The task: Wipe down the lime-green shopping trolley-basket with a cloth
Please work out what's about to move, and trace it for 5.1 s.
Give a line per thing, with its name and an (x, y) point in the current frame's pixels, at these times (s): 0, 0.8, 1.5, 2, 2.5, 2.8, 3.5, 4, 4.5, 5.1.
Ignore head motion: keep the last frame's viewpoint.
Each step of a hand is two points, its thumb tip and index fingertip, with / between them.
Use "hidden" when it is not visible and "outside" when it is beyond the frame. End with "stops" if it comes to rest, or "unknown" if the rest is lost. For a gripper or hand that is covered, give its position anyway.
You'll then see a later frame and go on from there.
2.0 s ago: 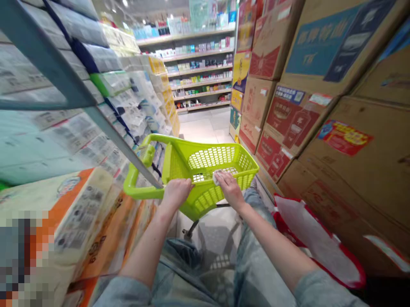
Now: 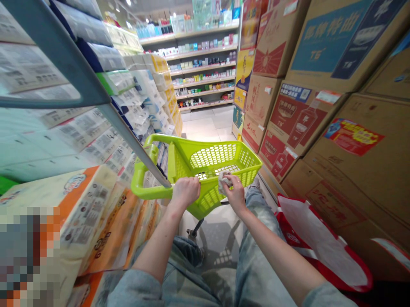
grey-white cloth: (224, 181) (212, 177) (230, 174) (229, 171) (229, 170) (220, 171) (218, 172) (228, 170) (199, 176) (198, 178)
left hand: (199, 183)/(195, 186) (198, 183)/(195, 185) (195, 184)/(198, 180) (171, 179)/(159, 170) (168, 173)/(162, 168) (168, 174)/(165, 173) (172, 177)/(163, 171) (174, 179)/(161, 169) (174, 178)/(159, 168) (173, 178)/(157, 167)
right hand: (224, 181)/(223, 177) (212, 181)/(208, 174) (230, 175)/(227, 169) (229, 173)/(227, 168) (228, 172)/(226, 167) (220, 176)/(216, 169) (222, 179)/(216, 170) (230, 176)/(225, 166) (201, 183)/(196, 172) (199, 182)/(195, 177)

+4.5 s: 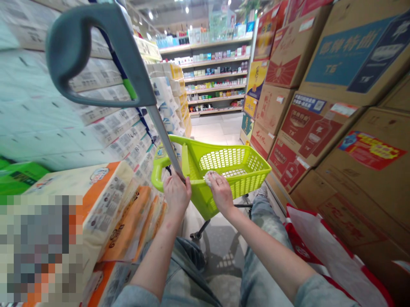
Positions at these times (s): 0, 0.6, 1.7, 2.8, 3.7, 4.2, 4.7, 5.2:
lime-green shopping trolley: (215, 173) (217, 173) (215, 172) (217, 168) (214, 166) (212, 165) stops
grey-white cloth: (210, 178) (209, 179) (213, 175) (216, 170) (224, 172) (217, 184) (222, 186) (229, 180)
left hand: (188, 177)/(175, 167) (188, 177)/(174, 166) (191, 173)/(180, 161) (198, 174)/(190, 170) (203, 173)/(195, 176) stops
right hand: (212, 185)/(208, 174) (210, 183)/(207, 178) (212, 178)/(210, 174) (217, 174)/(213, 171) (224, 174)/(224, 170) (217, 186)/(213, 181) (223, 189)/(219, 184) (230, 180)/(229, 175)

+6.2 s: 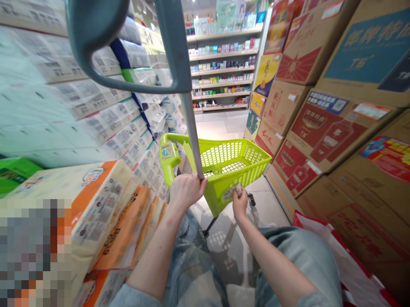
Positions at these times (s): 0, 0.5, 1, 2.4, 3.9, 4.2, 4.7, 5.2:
grey-white cloth: (233, 192) (230, 198) (232, 173) (225, 172) (219, 204) (219, 193) (223, 199) (235, 182)
left hand: (207, 179)/(197, 182) (208, 180)/(198, 183) (210, 180)/(200, 183) (210, 181)/(203, 178) (208, 178)/(195, 186) (211, 177)/(198, 184) (216, 175)/(204, 182) (212, 173)/(207, 179)
right hand: (236, 191)/(237, 186) (227, 200)/(229, 194) (231, 178)/(229, 170) (227, 173)/(222, 172) (219, 203)/(221, 201) (217, 198)/(222, 188) (218, 200)/(227, 192) (234, 187)/(235, 180)

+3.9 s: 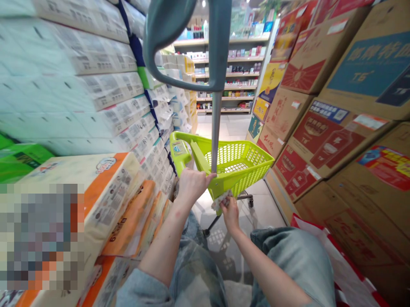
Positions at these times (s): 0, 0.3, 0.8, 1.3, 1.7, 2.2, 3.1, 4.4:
grey-white cloth: (222, 201) (223, 190) (226, 197) (239, 180) (223, 169) (224, 170) (231, 109) (239, 167)
left hand: (215, 174)/(201, 181) (219, 173)/(205, 179) (223, 172)/(210, 178) (220, 169)/(214, 175) (215, 170)/(213, 171) (206, 161)/(204, 172) (208, 159)/(212, 173) (210, 159)/(211, 159)
right hand: (222, 200)/(223, 198) (221, 194)/(226, 185) (220, 198)/(229, 190) (238, 185)/(239, 178) (221, 168)/(219, 168) (222, 169)/(217, 168) (228, 114)/(230, 109) (238, 166)/(237, 170)

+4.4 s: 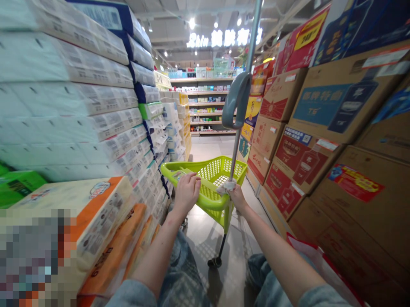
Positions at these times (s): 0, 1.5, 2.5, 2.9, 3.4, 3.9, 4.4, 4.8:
grey-white cloth: (226, 188) (224, 194) (233, 187) (235, 187) (232, 194) (228, 188) (227, 184) (230, 182)
left hand: (199, 181)/(200, 180) (201, 181)/(201, 178) (204, 180)/(206, 181) (197, 180)/(196, 182) (198, 180)/(196, 184) (202, 181)/(200, 184) (204, 181)/(201, 183) (208, 182)/(205, 184)
right hand: (225, 186)/(225, 190) (226, 198)/(220, 193) (235, 188)/(233, 192) (238, 188)/(233, 191) (226, 206)/(232, 187) (226, 187)/(227, 188) (224, 188)/(224, 184) (229, 179)/(230, 188)

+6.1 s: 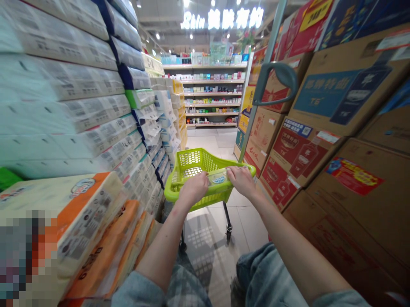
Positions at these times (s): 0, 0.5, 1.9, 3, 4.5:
grey-white cloth: (229, 171) (235, 168) (220, 168) (246, 173) (225, 171)
left hand: (207, 177)/(208, 176) (194, 180)/(189, 191) (200, 180)/(196, 190) (209, 181)/(204, 190) (201, 182)/(198, 194)
right hand: (228, 170)/(227, 173) (235, 163)/(233, 168) (221, 161)/(221, 167) (249, 175)/(244, 167) (224, 168)/(223, 169)

